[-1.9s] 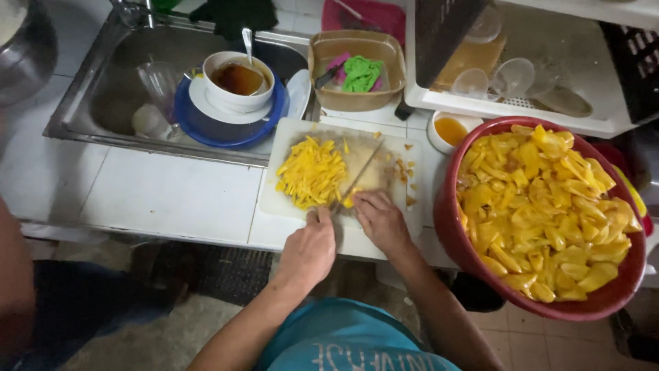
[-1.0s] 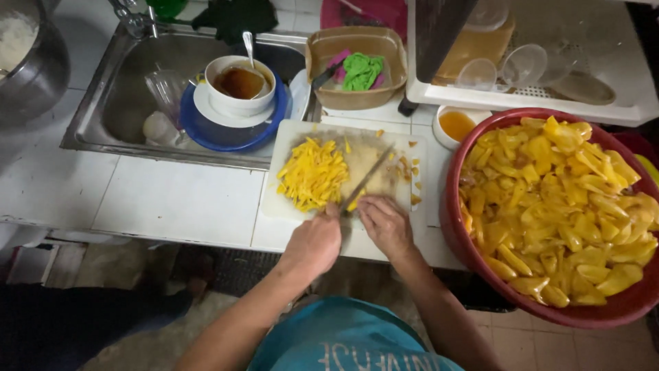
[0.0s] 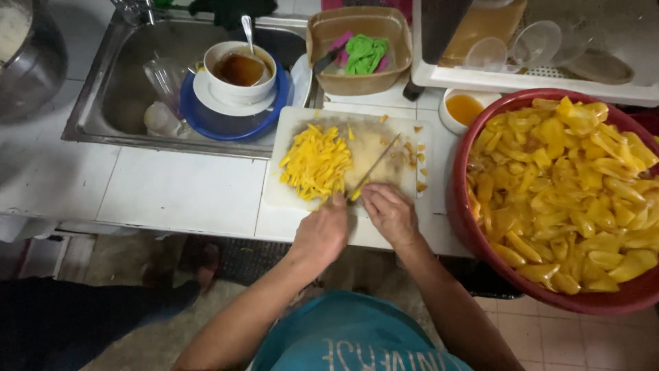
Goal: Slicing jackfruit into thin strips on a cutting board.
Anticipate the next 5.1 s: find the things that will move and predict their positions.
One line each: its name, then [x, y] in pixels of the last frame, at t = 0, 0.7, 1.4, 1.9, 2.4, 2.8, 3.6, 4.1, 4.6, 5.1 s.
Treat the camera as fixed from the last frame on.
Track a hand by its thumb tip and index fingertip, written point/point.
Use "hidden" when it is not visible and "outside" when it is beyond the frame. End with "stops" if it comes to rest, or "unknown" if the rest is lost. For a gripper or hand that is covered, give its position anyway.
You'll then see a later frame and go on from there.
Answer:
kitchen knife with black handle: [361, 182] [364, 181] [365, 175] [364, 185] [381, 175] [325, 148] [290, 152] [292, 146] [316, 164] [360, 178]
yellow jackfruit piece: [356, 194] [360, 194] [362, 193] [364, 198] [361, 181] [350, 191] hidden hidden hidden hidden
left hand: [336, 219]/[334, 198] [340, 211]/[338, 204] [343, 207]/[341, 196] [348, 215]/[339, 209] [351, 205]/[347, 196] [306, 182]/[303, 172] [281, 192]/[267, 167] [276, 190]/[270, 162] [296, 198]/[295, 173] [335, 211]/[339, 186]
right hand: [366, 197]/[365, 190] [368, 199]/[367, 192] [372, 198]/[374, 195] [369, 198]/[373, 198] [372, 195]/[372, 192] [362, 195]/[362, 191] [324, 190]/[325, 184] [383, 184]/[385, 164] [518, 168]/[526, 148] [543, 158]/[532, 130]

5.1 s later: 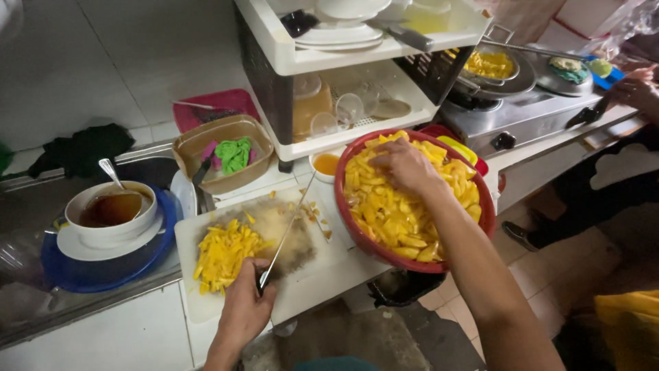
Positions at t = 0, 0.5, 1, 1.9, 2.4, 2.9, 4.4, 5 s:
kitchen knife with black handle: [278, 250] [276, 250] [257, 264] [234, 283] [244, 281] [278, 269] [246, 272] [244, 270]
yellow jackfruit piece: hidden [377, 151] [386, 140] [291, 249] [287, 258] [288, 262] stops
left hand: [271, 288]/[264, 266] [272, 291]/[264, 271] [254, 301]/[245, 282] [233, 320]/[223, 301] [243, 326]/[234, 310] [265, 316]/[260, 305] [242, 307]/[234, 309] [239, 311]/[233, 302]
right hand: [390, 176]/[374, 162] [375, 167]/[370, 161] [395, 128]/[382, 125] [297, 240]/[297, 231] [285, 261]/[293, 255] [289, 257]/[294, 254] [298, 208]/[299, 210] [310, 222]/[312, 221]

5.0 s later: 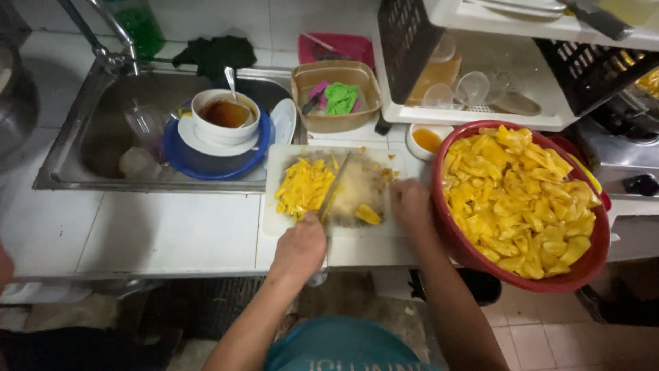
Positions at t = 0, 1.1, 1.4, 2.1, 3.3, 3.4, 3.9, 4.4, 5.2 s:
kitchen knife with black handle: [326, 203] [338, 221] [336, 220] [346, 235] [353, 218] [352, 218] [354, 190] [361, 197] [363, 204]
left hand: [312, 235]/[307, 226] [321, 262]/[316, 246] [323, 265]/[314, 241] [327, 284]/[325, 271] [346, 264]/[338, 247] [347, 260]/[342, 250] [351, 221]/[345, 215] [353, 229]/[347, 225] [355, 235]/[347, 224]
right hand: [395, 187]/[397, 187] [369, 209]/[363, 196] [372, 215]/[369, 201] [363, 221]/[367, 205] [370, 217]/[364, 212] [369, 217]/[365, 211] [372, 216]/[367, 208] [373, 213]/[370, 208] [374, 213]/[374, 209]

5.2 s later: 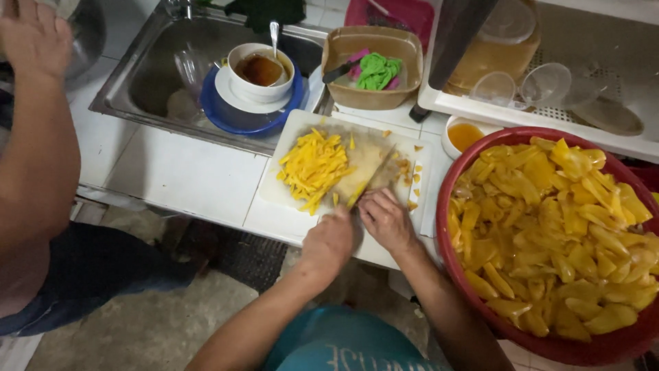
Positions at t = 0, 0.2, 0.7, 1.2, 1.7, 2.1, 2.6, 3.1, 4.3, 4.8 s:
kitchen knife with black handle: [358, 195] [360, 180] [361, 192] [352, 186] [307, 166] [302, 158] [289, 174] [259, 161] [231, 165] [307, 184]
left hand: [340, 224]/[336, 212] [350, 201]/[347, 194] [339, 224]/[337, 213] [334, 209]/[333, 198] [296, 189]/[286, 184] [280, 190]/[270, 170] [265, 193]/[260, 171] [241, 187]/[232, 165] [220, 192]/[211, 176] [288, 210]/[286, 196]
right hand: [362, 207]/[362, 203] [364, 206]/[363, 203] [363, 204]/[363, 201] [364, 203]/[364, 200] [335, 199]/[336, 197] [319, 198]/[314, 192] [316, 178]/[308, 148] [300, 215]/[288, 208] [276, 148]/[288, 147] [465, 163]/[475, 153]

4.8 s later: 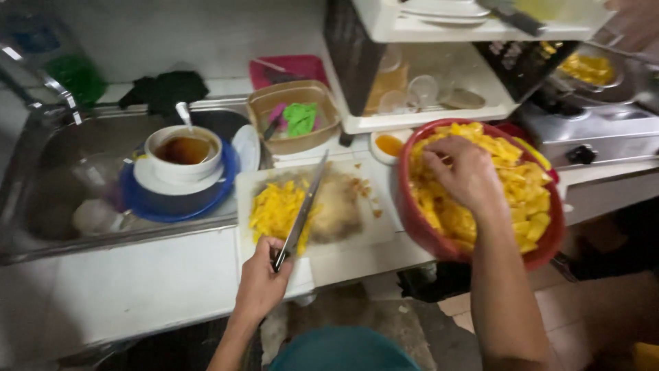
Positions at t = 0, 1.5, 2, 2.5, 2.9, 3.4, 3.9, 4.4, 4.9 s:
kitchen knife with black handle: [295, 231] [313, 238] [365, 233] [366, 214] [357, 217] [319, 223] [308, 230] [314, 233] [330, 224]
yellow jackfruit piece: hidden hidden hidden hidden hidden [392, 176] [343, 206] [337, 216] [340, 217]
left hand: [289, 262]/[281, 250] [311, 267]/[299, 249] [365, 264]/[359, 248] [364, 238]/[357, 229] [356, 249]/[348, 234] [325, 258]/[313, 240] [307, 263]/[302, 250] [315, 258]/[307, 258] [320, 266]/[316, 256]
right hand: [419, 159]/[420, 150] [361, 197]/[361, 194] [403, 220]/[396, 197] [448, 168]/[446, 160] [407, 157]/[416, 154] [404, 174]/[400, 167] [351, 213]/[349, 198] [339, 214]/[341, 210] [338, 214]/[346, 214]

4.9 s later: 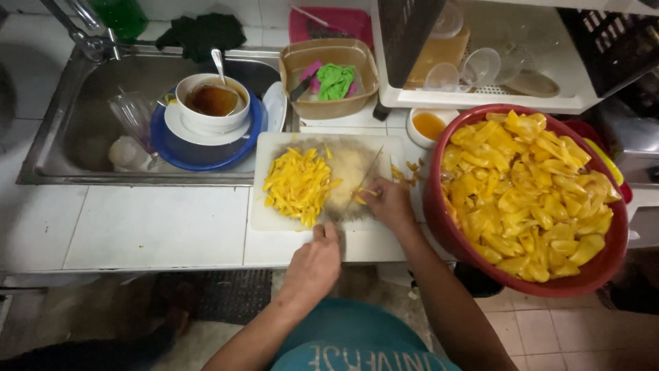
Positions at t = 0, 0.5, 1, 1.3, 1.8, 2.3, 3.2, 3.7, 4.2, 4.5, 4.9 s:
kitchen knife with black handle: [347, 205] [351, 202] [349, 179] [340, 180] [332, 195] [349, 201] [337, 200] [337, 205] [311, 215] [307, 211] [302, 222]
yellow jackfruit piece: hidden hidden hidden hidden hidden hidden hidden [486, 205] [479, 186] [398, 192] [366, 195]
left hand: [328, 248]/[326, 236] [334, 239]/[330, 226] [341, 205]/[333, 200] [332, 210]/[323, 200] [323, 222]/[313, 215] [337, 229]/[330, 220] [328, 227]/[316, 222] [329, 235]/[316, 230] [306, 244]/[296, 230] [302, 245]/[289, 239] [296, 252]/[282, 247]
right hand: [360, 194]/[369, 195] [363, 193]/[368, 194] [368, 196]/[373, 189] [346, 187]/[355, 179] [378, 190]/[377, 173] [440, 175]/[444, 161] [522, 310]/[514, 303] [486, 207]/[486, 202] [492, 189]/[482, 177] [409, 204]/[406, 188] [372, 202]/[375, 191]

